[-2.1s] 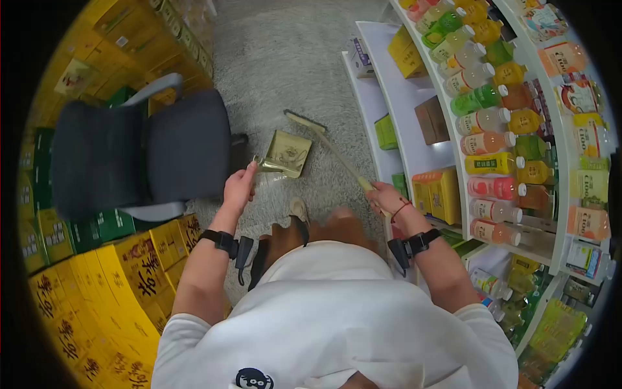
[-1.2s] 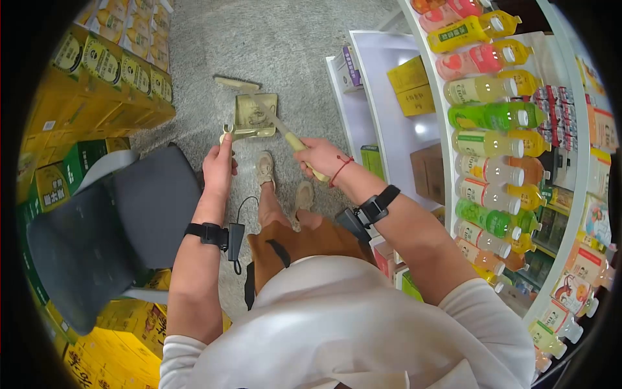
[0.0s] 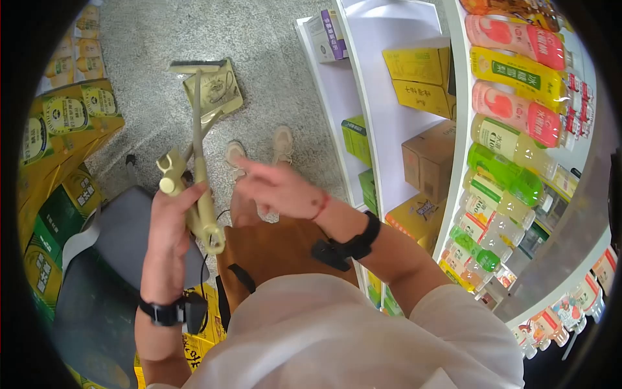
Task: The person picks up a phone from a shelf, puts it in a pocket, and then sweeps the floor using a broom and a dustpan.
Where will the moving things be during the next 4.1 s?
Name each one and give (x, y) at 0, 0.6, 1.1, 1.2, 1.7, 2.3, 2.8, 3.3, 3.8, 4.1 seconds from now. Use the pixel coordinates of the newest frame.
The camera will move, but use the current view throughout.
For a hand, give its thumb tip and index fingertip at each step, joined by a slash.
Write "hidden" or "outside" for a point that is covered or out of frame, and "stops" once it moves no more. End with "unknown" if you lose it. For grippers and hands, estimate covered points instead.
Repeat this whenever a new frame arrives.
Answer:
pale yellow-green broom: (198, 146) (209, 115) (220, 106) (221, 105) (219, 106) (221, 104) (225, 106) stops
long-handled pale yellow-green dustpan: (215, 102) (247, 76) (259, 71) (260, 71) (258, 71) (261, 72) (263, 74) stops
black smartphone: (452, 73) (452, 64) (455, 64) (455, 63) (423, 81) (380, 88) stops
left hand: (203, 185)/(200, 179) (197, 191)/(189, 185) (209, 187)/(196, 186) (211, 187)/(198, 187) (211, 187)/(199, 186) (213, 187)/(203, 186) (222, 188)/(207, 186) (221, 194)/(208, 190) stops
right hand: (247, 192)/(242, 164) (440, 79)/(462, 82) (444, 75)/(463, 74) (445, 77)/(462, 75) (410, 107)/(434, 94) (368, 111)/(391, 97) (366, 109)/(388, 92) (366, 109)/(388, 91) (369, 109)/(388, 93) (372, 114)/(389, 101)

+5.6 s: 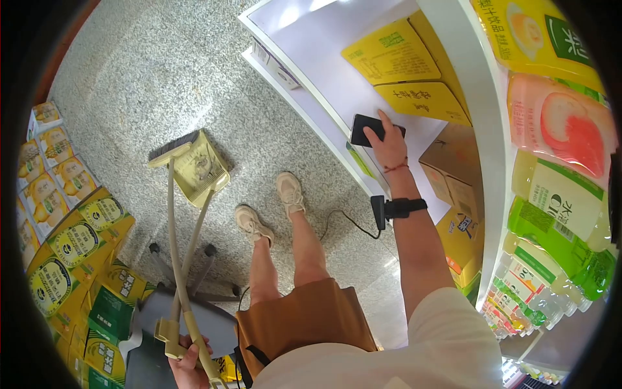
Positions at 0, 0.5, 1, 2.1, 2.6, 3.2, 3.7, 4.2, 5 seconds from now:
pale yellow-green broom: (173, 243) (169, 243) (168, 243) (169, 246) (166, 252) (164, 263) stops
long-handled pale yellow-green dustpan: (203, 178) (195, 178) (191, 181) (189, 183) (180, 191) (159, 210) (159, 207) stops
black smartphone: (377, 132) (380, 137) (386, 147) (380, 133) stops
right hand: (366, 132)/(382, 111) (358, 144)/(365, 126) (376, 157)/(397, 143) (377, 153)/(394, 124) (377, 149)/(395, 120) (371, 131)/(393, 111) (371, 132)/(393, 112) unknown

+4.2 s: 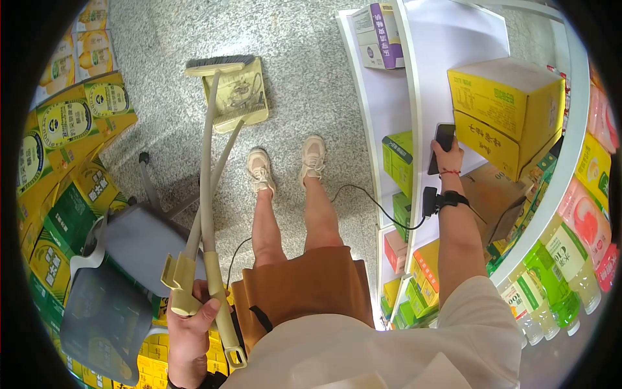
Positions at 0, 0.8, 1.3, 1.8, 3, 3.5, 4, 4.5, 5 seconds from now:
pale yellow-green broom: (206, 173) (208, 172) (203, 180) (200, 190) (229, 182) (227, 211) (202, 250) (254, 214) (380, 240)
long-handled pale yellow-green dustpan: (239, 105) (244, 105) (232, 111) (227, 126) (284, 123) (276, 156) (208, 230) (206, 262) (291, 326)
left hand: (218, 301)/(203, 284) (219, 300)/(207, 290) (215, 299)/(207, 287) (213, 301)/(203, 290) (223, 305)/(211, 293) (228, 304)/(217, 293) (225, 305)/(230, 286) (240, 313)/(231, 304) (258, 359)/(261, 354)

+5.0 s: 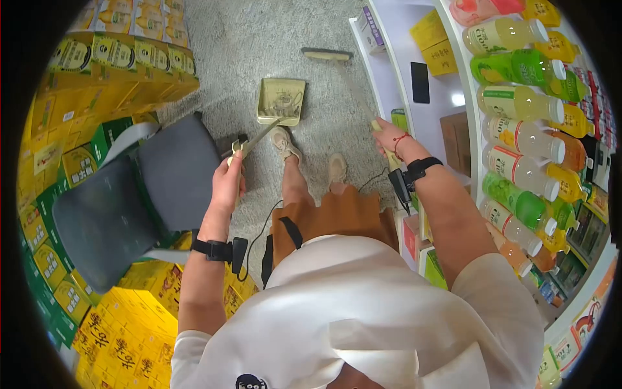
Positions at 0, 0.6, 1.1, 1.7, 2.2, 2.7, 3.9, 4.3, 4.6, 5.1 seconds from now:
pale yellow-green broom: (358, 95) (334, 151) (321, 220) (293, 251) (300, 276) (312, 268) (254, 309) (272, 333) (254, 321) (286, 338)
long-handled pale yellow-green dustpan: (278, 110) (279, 192) (261, 253) (256, 285) (271, 293) (269, 299) (261, 341) (262, 343) (264, 340) (276, 335)
left hand: (238, 151)/(242, 168) (259, 230)/(263, 240) (256, 274)/(259, 278) (250, 306)/(255, 308) (259, 309)/(266, 310) (277, 315)/(275, 308) (269, 355)/(276, 356) (270, 355)/(276, 356) (273, 356)/(279, 356) (280, 355)/(286, 356)
right hand: (374, 137)/(373, 119) (364, 193)/(363, 173) (367, 258)/(367, 237) (322, 276)/(321, 258) (337, 293)/(332, 274) (337, 287)/(333, 272) (275, 317)/(269, 308) (295, 341)/(287, 332) (279, 328)/(269, 320) (312, 344)/(304, 336)

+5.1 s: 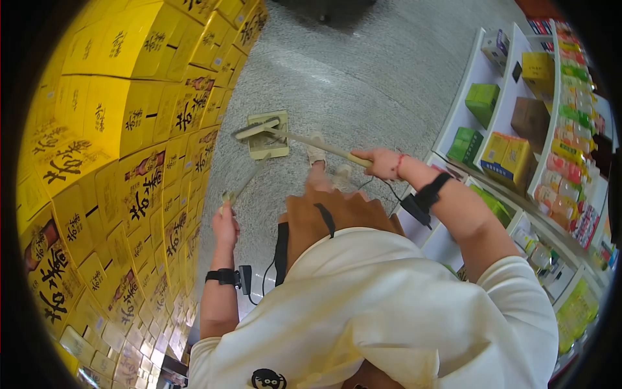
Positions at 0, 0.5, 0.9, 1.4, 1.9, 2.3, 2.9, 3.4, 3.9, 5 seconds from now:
pale yellow-green broom: (309, 142) (435, 129) (381, 150) (417, 173) (350, 192) (349, 243) (385, 255) (374, 280) (376, 281) (331, 304)
long-handled pale yellow-green dustpan: (267, 144) (314, 149) (339, 151) (333, 158) (314, 186) (305, 204) (355, 255) (357, 249) (357, 266) (321, 283)
left hand: (227, 201)/(234, 214) (248, 197)/(249, 210) (272, 180)/(269, 195) (267, 187)/(264, 201) (272, 188)/(265, 199) (270, 200)/(262, 209) (326, 256)/(309, 253) (324, 256)/(309, 240) (326, 266)/(310, 266) (296, 282)/(282, 280)
right hand: (368, 173)/(352, 153) (431, 165)/(436, 152) (387, 203)/(385, 182) (422, 228)/(427, 210) (350, 238)/(357, 219) (345, 292)/(354, 272) (363, 277)/(367, 269) (359, 318)/(367, 304) (356, 305)/(363, 291) (326, 328)/(332, 314)

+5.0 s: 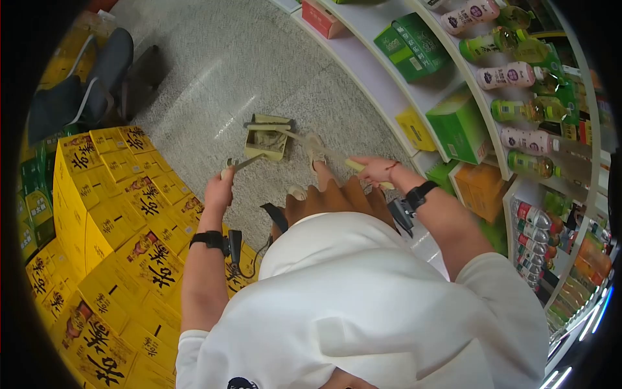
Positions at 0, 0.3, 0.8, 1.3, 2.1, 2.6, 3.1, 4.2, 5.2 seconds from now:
pale yellow-green broom: (319, 148) (363, 145) (340, 186) (390, 195) (405, 238) (433, 258) (402, 234) (315, 252) (264, 245)
long-handled pale yellow-green dustpan: (265, 143) (261, 171) (261, 198) (266, 206) (331, 235) (337, 251) (297, 266) (249, 284) (244, 281)
left hand: (231, 167)/(232, 184) (230, 195)/(229, 208) (233, 222)/(234, 231) (229, 235)/(233, 246) (284, 253)/(286, 262) (287, 279)/(291, 285) (264, 291)/(267, 297) (244, 306)/(245, 304) (247, 317)/(249, 315)
right hand: (360, 178)/(350, 159) (394, 193)/(392, 171) (361, 229)/(361, 209) (407, 239)/(410, 221) (418, 276)/(421, 259) (432, 273)/(431, 271) (398, 258)/(398, 255) (350, 281)/(347, 261) (301, 264)/(289, 245)

